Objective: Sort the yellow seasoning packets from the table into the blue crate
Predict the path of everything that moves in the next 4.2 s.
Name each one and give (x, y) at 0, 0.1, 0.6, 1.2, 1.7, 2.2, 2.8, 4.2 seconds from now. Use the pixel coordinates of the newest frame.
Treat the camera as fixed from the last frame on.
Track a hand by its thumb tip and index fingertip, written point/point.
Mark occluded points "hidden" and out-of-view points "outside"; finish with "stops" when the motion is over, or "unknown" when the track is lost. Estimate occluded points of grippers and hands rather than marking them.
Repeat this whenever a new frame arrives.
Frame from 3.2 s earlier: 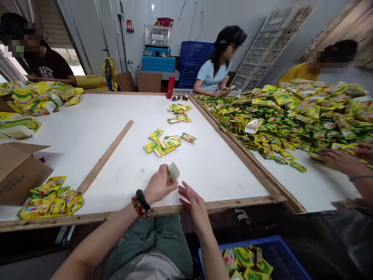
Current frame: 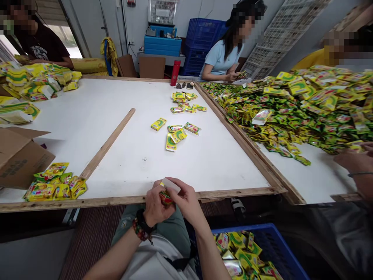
yellow seasoning packet: (171, 143) (171, 143) (171, 143) (171, 143) (182, 172) (165, 186) (169, 190) hidden
yellow seasoning packet: hidden hidden hidden (194, 162) (194, 162) (194, 162) (194, 162) (180, 186)
left hand: (170, 198)/(164, 188) (172, 198)/(162, 182) (174, 194)/(166, 184) (168, 167)/(175, 163) (175, 159)/(176, 163) (172, 191)/(157, 174) (178, 202)/(171, 182) (182, 195)/(179, 171)
right hand: (168, 186)/(163, 180) (166, 190)/(160, 180) (165, 187)/(161, 177) (227, 222)/(228, 216) (187, 188)/(193, 168) (176, 195)/(169, 184) (171, 188)/(168, 180) (190, 184)/(183, 176)

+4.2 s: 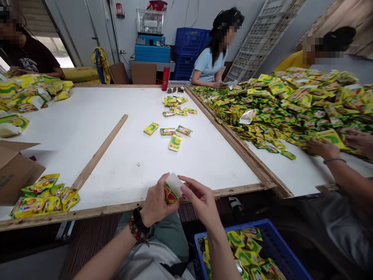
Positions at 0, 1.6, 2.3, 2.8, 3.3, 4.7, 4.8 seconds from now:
yellow seasoning packet: (175, 142) (181, 148) (149, 190) (148, 190) (156, 188) hidden hidden
left hand: (175, 197)/(170, 174) (177, 147)/(181, 149) (155, 197)/(157, 178) (152, 199)/(158, 180) (166, 197)/(157, 186) (161, 193)/(163, 187) (159, 193)/(163, 187)
right hand: (180, 186)/(174, 179) (221, 226)/(218, 207) (159, 211)/(164, 181) (153, 207)/(157, 182) (164, 189)/(158, 178) (204, 208)/(205, 205) (192, 194)/(193, 181)

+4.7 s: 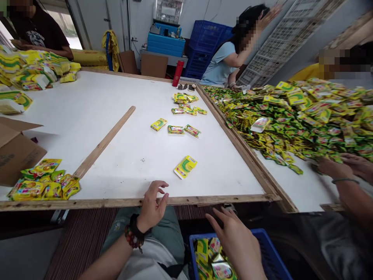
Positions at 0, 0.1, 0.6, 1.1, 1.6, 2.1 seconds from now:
yellow seasoning packet: (185, 166) (185, 166) (180, 175) (172, 200) stops
left hand: (166, 194)/(169, 187) (165, 193)/(168, 187) (170, 191)/(163, 172) (175, 211)/(167, 190) (181, 209)/(169, 189) (179, 206)/(173, 188)
right hand: (208, 213)/(209, 210) (197, 197)/(199, 184) (188, 173)/(183, 168) (169, 195)/(167, 180) (170, 192)/(164, 178) (172, 191)/(167, 180)

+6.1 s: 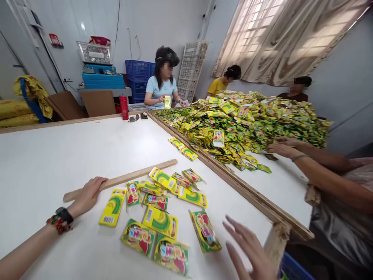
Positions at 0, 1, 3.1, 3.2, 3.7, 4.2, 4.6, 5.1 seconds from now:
flat wooden stick: (121, 179) (142, 168) hidden hidden hidden hidden hidden hidden
yellow seasoning packet: (133, 194) (135, 193) outside stops
yellow seasoning packet: (163, 180) (164, 181) (123, 235) stops
yellow seasoning packet: hidden (197, 187) (168, 202) stops
yellow seasoning packet: hidden hidden (218, 264) outside outside outside outside outside
left hand: (101, 186)/(108, 179) (119, 172)/(125, 170) outside outside outside outside outside outside
right hand: (223, 228)/(216, 210) (180, 165)/(179, 160) (214, 272)/(212, 222) outside/(200, 270) outside unknown

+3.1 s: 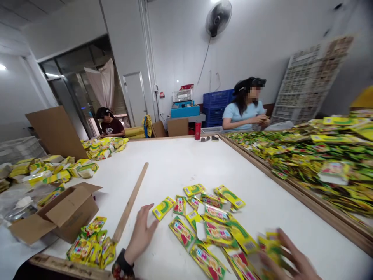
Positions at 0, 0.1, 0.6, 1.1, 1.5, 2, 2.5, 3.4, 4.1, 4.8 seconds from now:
yellow seasoning packet: (269, 253) (234, 264) (201, 269) (208, 275) (204, 272) outside outside outside outside hidden
yellow seasoning packet: hidden hidden hidden hidden hidden hidden hidden (284, 279) (284, 279) outside
left hand: (155, 217)/(154, 204) (191, 260)/(179, 219) outside/(192, 245) outside/(206, 276) outside/(206, 255) outside/(196, 253) outside/(204, 267) outside outside/(213, 276) outside
right hand: (259, 246)/(273, 227) (237, 264)/(243, 229) (212, 263)/(198, 250) (205, 271)/(198, 254) (201, 275)/(194, 254) outside/(191, 262) (202, 272)/(194, 254) outside/(201, 264) outside/(192, 257) outside/(292, 259)

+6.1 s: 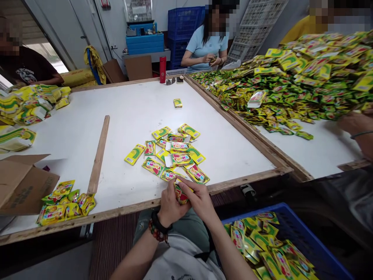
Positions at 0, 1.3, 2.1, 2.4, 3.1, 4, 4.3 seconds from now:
yellow seasoning packet: (178, 159) (175, 176) (174, 195) (174, 194) (177, 197) (171, 192) hidden
left hand: (188, 198)/(177, 178) (175, 190)/(160, 173) (181, 197)/(167, 184) (181, 195)/(170, 182) (182, 200)/(173, 185) (177, 195)/(172, 186) (182, 195)/(178, 186)
right hand: (178, 184)/(173, 176) (168, 174)/(177, 161) (170, 200)/(166, 188) (171, 190)/(166, 181) (171, 202)/(171, 179) (167, 201)/(157, 188) (228, 197)/(232, 192)

